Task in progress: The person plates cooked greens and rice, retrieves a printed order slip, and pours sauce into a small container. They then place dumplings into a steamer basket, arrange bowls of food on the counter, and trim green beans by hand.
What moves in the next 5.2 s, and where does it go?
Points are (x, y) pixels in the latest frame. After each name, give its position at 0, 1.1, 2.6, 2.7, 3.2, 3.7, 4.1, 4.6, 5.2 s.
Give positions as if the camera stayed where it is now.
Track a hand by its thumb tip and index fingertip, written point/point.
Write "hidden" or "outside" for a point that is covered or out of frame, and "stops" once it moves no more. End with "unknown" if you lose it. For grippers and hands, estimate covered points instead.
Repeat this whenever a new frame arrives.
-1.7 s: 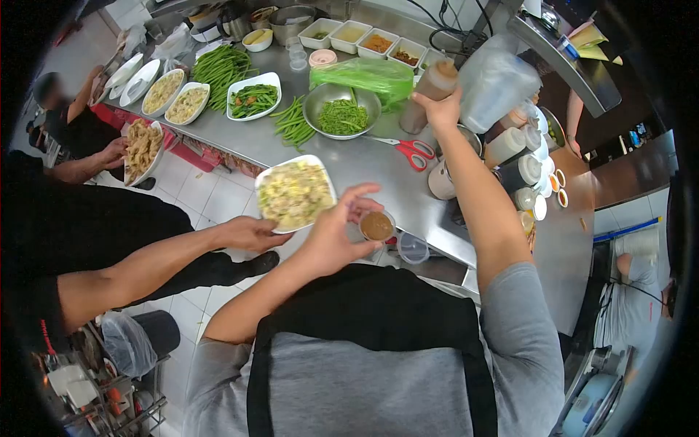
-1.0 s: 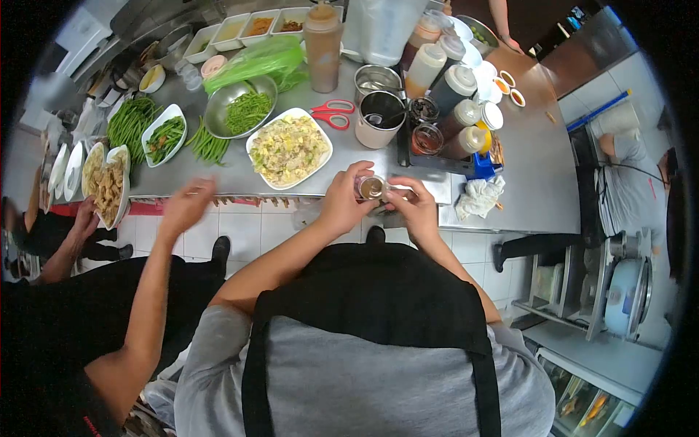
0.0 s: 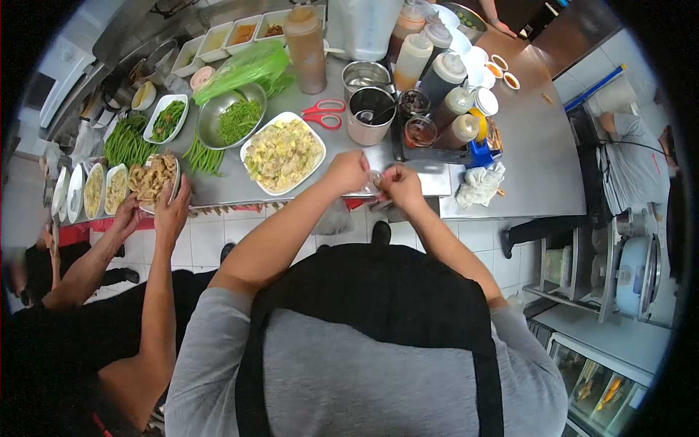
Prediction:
small clear lidded sauce cup: (375, 181) hidden (529, 95) stops
crumpled clear plastic bag: hidden hidden (407, 78) (411, 86) (403, 72) (395, 75) (394, 78) (389, 65) (408, 47)
left hand: (369, 178)/(364, 169) (395, 21)/outside (385, 48)/(354, 63) (394, 45)/(356, 54) (406, 33)/(348, 10) (395, 38)/(338, 19) (390, 33)/(345, 26) (364, 35)/(345, 29) (371, 16)/(366, 21)
right hand: (380, 183)/(385, 182) (537, 75)/(537, 74) outside outside outside outside outside (541, 7)/(538, 6) (516, 2)/outside

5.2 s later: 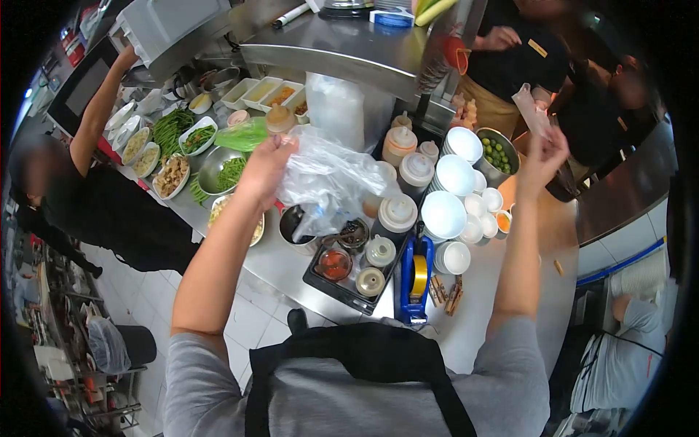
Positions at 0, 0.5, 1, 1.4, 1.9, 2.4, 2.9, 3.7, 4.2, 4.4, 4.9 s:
crumpled clear plastic bag: (333, 180) (269, 188) (215, 105) (287, 83) (311, 48) (360, 52) (339, 52) hidden hidden hidden (309, 71)
small translucent plastic bag: (532, 111) (464, 68) hidden hidden hidden hidden hidden hidden hidden hidden hidden
left hand: (297, 141)/(304, 143) (224, 162)/(229, 128) (203, 81)/(231, 76) (280, 46)/(290, 49) (305, 23)/(315, 22) (356, 86)/(363, 84) (337, 86)/(343, 78) (340, 57)/(339, 58) (336, 82)/(346, 76) (354, 70)/(361, 66) (335, 110)/(347, 98)
right hand: (530, 141)/(546, 135) (336, 159)/(334, 157) (314, 97)/(313, 94) (396, 39)/(391, 40) (409, 44)/(404, 45) (395, 70)/(388, 72) (396, 68)/(389, 70) (395, 68)/(386, 68) (402, 68)/(391, 67) (401, 66)/(388, 64) (403, 71)/(389, 69)

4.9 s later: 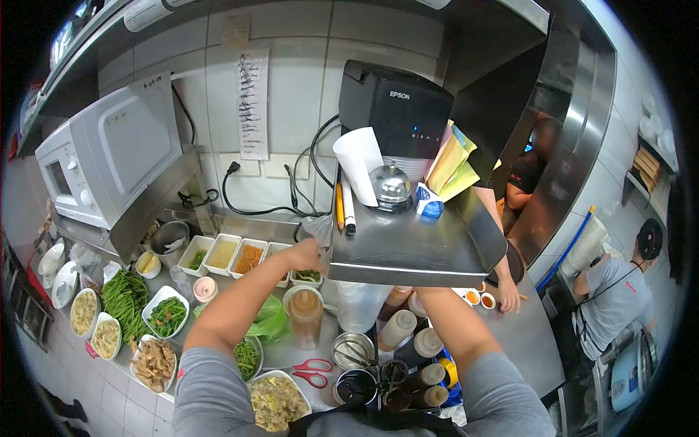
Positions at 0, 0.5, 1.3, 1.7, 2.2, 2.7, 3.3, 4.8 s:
white dish of fried meat: (153, 364) (153, 364) (153, 364) (153, 364) (153, 364) (153, 364) (153, 364) outside
small white dish of fried rice: (105, 336) (105, 336) (105, 336) (105, 336) (105, 336) (105, 336) (105, 336) (147, 421)
left hand: (327, 272)/(329, 255) (287, 280)/(296, 256) outside/(76, 406) outside/(84, 425) (120, 354)/(123, 340) (119, 339)/(117, 334) (108, 344)/(107, 343) outside/(142, 431)
right hand: (399, 230)/(381, 227) (425, 247)/(405, 246) (508, 394)/(502, 376) outside outside (173, 391)/(175, 383) (171, 385)/(174, 381) outside

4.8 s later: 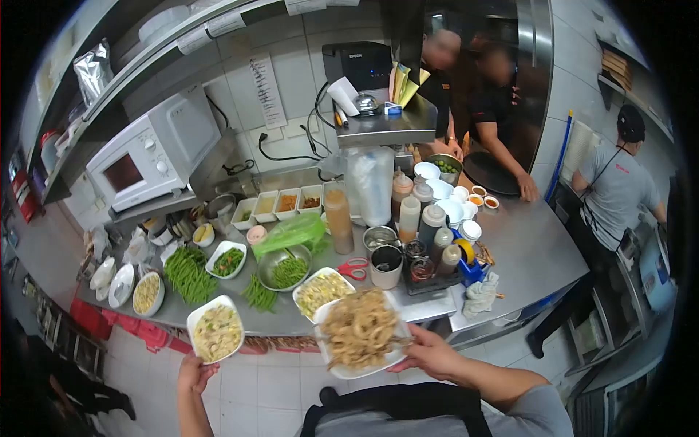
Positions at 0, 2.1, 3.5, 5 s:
white dish of fried meat: (360, 331) (481, 168) stops
small white dish of fried rice: (216, 330) (511, 175) stops
white dish of cooked greens: (227, 261) (229, 259) (523, 258) (533, 211)
left hand: (204, 357)/(210, 350) (237, 274)/(223, 270) (502, 259)/(489, 241) (362, 282)/(349, 271)
right hand: (403, 353)/(391, 325) (554, 251)/(562, 251) (544, 273)/(533, 261) (439, 161)/(434, 158)

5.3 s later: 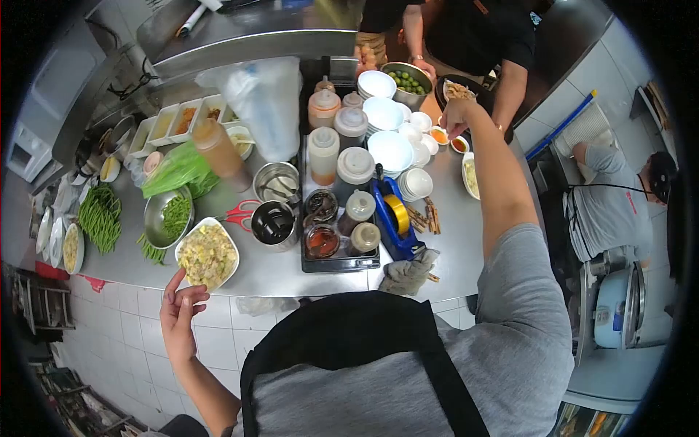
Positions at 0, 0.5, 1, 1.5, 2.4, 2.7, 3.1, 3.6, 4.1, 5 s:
small clear lidded sauce cup: hidden hidden hidden hidden (321, 212) (338, 186) (329, 199) (323, 207) (328, 204) (270, 248)
squeeze bottle of grey-brown sauce: hidden hidden hidden hidden (395, 82) (384, 153) (377, 146) (365, 149) (372, 147) (349, 83)
left hand: (186, 293)/(181, 271) (116, 217)/(108, 205) (134, 163)/(121, 154) (76, 201)/(76, 190) (341, 241)/(315, 195) (358, 206)/(338, 172) (344, 223)/(324, 187) (344, 230)/(319, 195) (347, 228)/(325, 190) (293, 262)/(258, 229)
right hand: (449, 131)/(443, 128) (429, 126)/(421, 115) (457, 221)/(459, 203) (395, 132)/(394, 113) (390, 95)/(387, 61) (403, 163)/(379, 135) (376, 157)/(352, 152) (365, 160)/(342, 159) (372, 158)/(354, 155) (347, 102)/(346, 84)

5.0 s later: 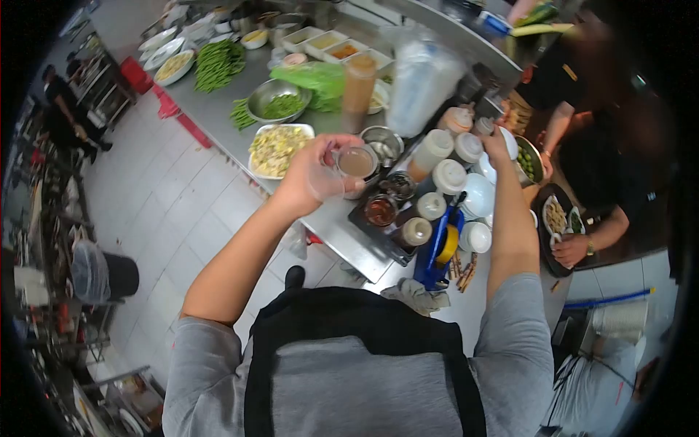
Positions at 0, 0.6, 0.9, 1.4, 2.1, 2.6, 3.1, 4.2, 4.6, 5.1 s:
small clear lidded sauce cup: (355, 163) (309, 206) (302, 204) (311, 202) (314, 205) (446, 293) (534, 162) hidden hidden hidden
printed order slip: hidden hidden hidden hidden hidden hidden hidden hidden outside (314, 218)
left hand: (363, 187)/(358, 144) (312, 217)/(308, 193) (303, 215)/(305, 190) (306, 204)/(311, 195) (313, 207)/(311, 198) (264, 253)/(272, 239) (246, 291)/(245, 287) (244, 240)/(246, 230) (265, 187)/(279, 183) (297, 220)/(302, 212)
right hand: (476, 134)/(483, 122) (305, 251)/(290, 241) (306, 215)/(302, 202) (314, 206)/(323, 198) (315, 208)/(323, 204) (431, 292)/(432, 285) (539, 166)/(538, 167) unknown

